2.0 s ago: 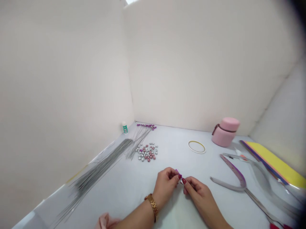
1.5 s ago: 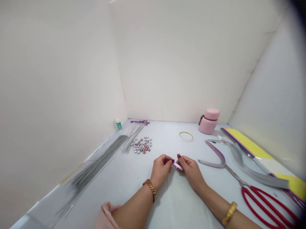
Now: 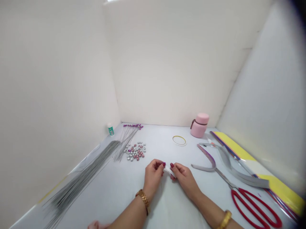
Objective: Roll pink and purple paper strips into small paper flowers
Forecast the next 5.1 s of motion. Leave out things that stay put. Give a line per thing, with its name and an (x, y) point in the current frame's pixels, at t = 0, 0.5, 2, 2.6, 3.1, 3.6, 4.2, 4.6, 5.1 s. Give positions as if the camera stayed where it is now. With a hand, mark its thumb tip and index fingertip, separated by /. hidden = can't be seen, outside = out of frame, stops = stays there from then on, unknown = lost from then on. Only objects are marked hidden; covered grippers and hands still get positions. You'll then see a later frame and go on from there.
purple paper strip with white backing: (168, 170) (170, 173) (177, 190) (176, 190) (174, 189) (176, 190) (175, 186) (174, 187) (173, 188)
left hand: (164, 165)/(165, 167) (161, 165)/(161, 167) (165, 168)/(166, 173) (166, 171)/(166, 171) (165, 171)/(165, 169) (163, 173)/(166, 173) (166, 173)/(169, 170) (166, 170)/(167, 173) (166, 170)/(168, 174)
right hand: (171, 165)/(173, 176) (176, 162)/(174, 166) (168, 170)/(167, 177) (167, 172)/(166, 178) (167, 173)/(167, 177) (167, 171)/(166, 177) (170, 168)/(166, 173) (168, 170)/(166, 176) (168, 170)/(166, 177)

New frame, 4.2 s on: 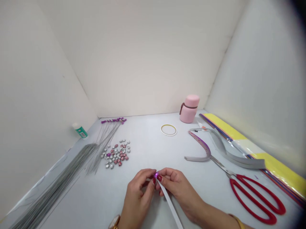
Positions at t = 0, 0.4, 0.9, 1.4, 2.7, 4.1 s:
purple paper strip with white backing: (167, 197) (165, 197) (165, 199) (160, 199) (161, 201) (165, 199)
left hand: (154, 180)/(158, 173) (154, 175)/(157, 177) (155, 175)/(158, 177) (153, 175)/(156, 179) stops
right hand: (158, 173)/(155, 178) (156, 176)/(155, 182) (156, 176)/(155, 184) (155, 178)/(155, 187) stops

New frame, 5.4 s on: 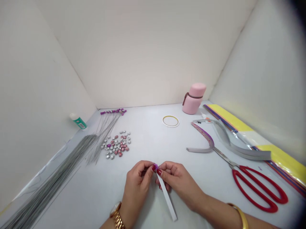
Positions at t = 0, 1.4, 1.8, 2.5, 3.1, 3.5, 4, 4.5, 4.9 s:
purple paper strip with white backing: (165, 191) (166, 191) (165, 184) (164, 183) (158, 184) (158, 181) (159, 184) (158, 174) (161, 176)
left hand: (153, 167)/(156, 170) (156, 169)/(158, 169) (153, 168)/(155, 167) (157, 169)/(159, 166) (155, 168)/(158, 168) (155, 169)/(160, 167) (157, 170)/(158, 163) (153, 166)/(154, 165) (153, 172)/(158, 170)
right hand: (157, 168)/(157, 176) (158, 167)/(155, 173) (157, 169)/(157, 176) (160, 163)/(155, 171) (158, 168)/(156, 175) (158, 167)/(155, 170) (159, 168)/(158, 165) (157, 171)/(158, 180) (158, 168)/(156, 174)

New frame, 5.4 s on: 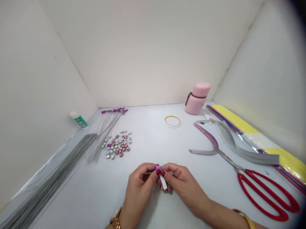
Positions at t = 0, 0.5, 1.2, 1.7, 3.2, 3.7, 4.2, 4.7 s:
purple paper strip with white backing: (161, 177) (159, 175) (160, 176) (157, 170) (160, 170) (159, 171) (161, 172) (158, 173)
left hand: (159, 171)/(160, 168) (157, 170)/(159, 170) (158, 171)/(161, 169) (156, 168)/(157, 167) (155, 170)/(161, 168) (156, 174)/(162, 167) (159, 177)/(164, 169) (156, 169)/(160, 167)

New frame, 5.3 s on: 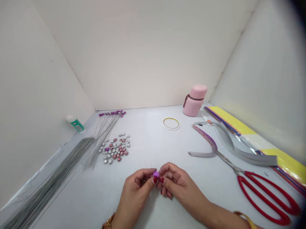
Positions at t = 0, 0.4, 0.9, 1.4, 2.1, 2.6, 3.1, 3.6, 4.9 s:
purple paper strip with white backing: (156, 175) (156, 176) (157, 178) (158, 179) (158, 180) (158, 181) (159, 182) (158, 180) (158, 185)
left hand: (157, 177)/(158, 173) (159, 179)/(159, 176) (159, 181)/(159, 178) (161, 183)/(163, 180) (161, 183)/(162, 179) (161, 184)/(160, 180) (161, 188)/(159, 184) (160, 184)/(159, 183) (159, 188)/(159, 187)
right hand: (159, 175)/(160, 177) (159, 176)/(160, 177) (160, 176)/(163, 178) (161, 180)/(161, 175) (162, 180)/(161, 178) (162, 180)/(160, 173) (161, 180)/(159, 173) (161, 172)/(159, 176) (158, 180)/(161, 188)

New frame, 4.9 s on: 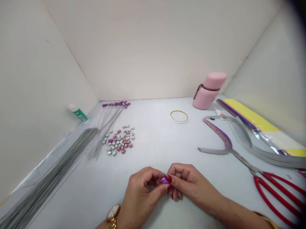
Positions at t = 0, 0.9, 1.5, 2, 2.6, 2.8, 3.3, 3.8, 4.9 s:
purple paper strip with white backing: (165, 181) (165, 181) (169, 188) (169, 188) (169, 189) (168, 189) (166, 181) (167, 179) (163, 182)
left hand: (166, 184)/(166, 183) (161, 176)/(163, 190) (165, 179)/(169, 195) (164, 177)/(166, 193) (167, 186)/(170, 199) (166, 178)/(168, 193) (166, 180)/(165, 178) (165, 179)/(168, 187) (167, 184)/(168, 182)
right hand: (165, 177)/(168, 185) (165, 173)/(167, 186) (163, 177)/(168, 196) (165, 178)/(168, 196) (165, 176)/(169, 198) (164, 177)/(169, 198) (166, 172)/(165, 189) (169, 175)/(169, 181) (167, 175)/(170, 183)

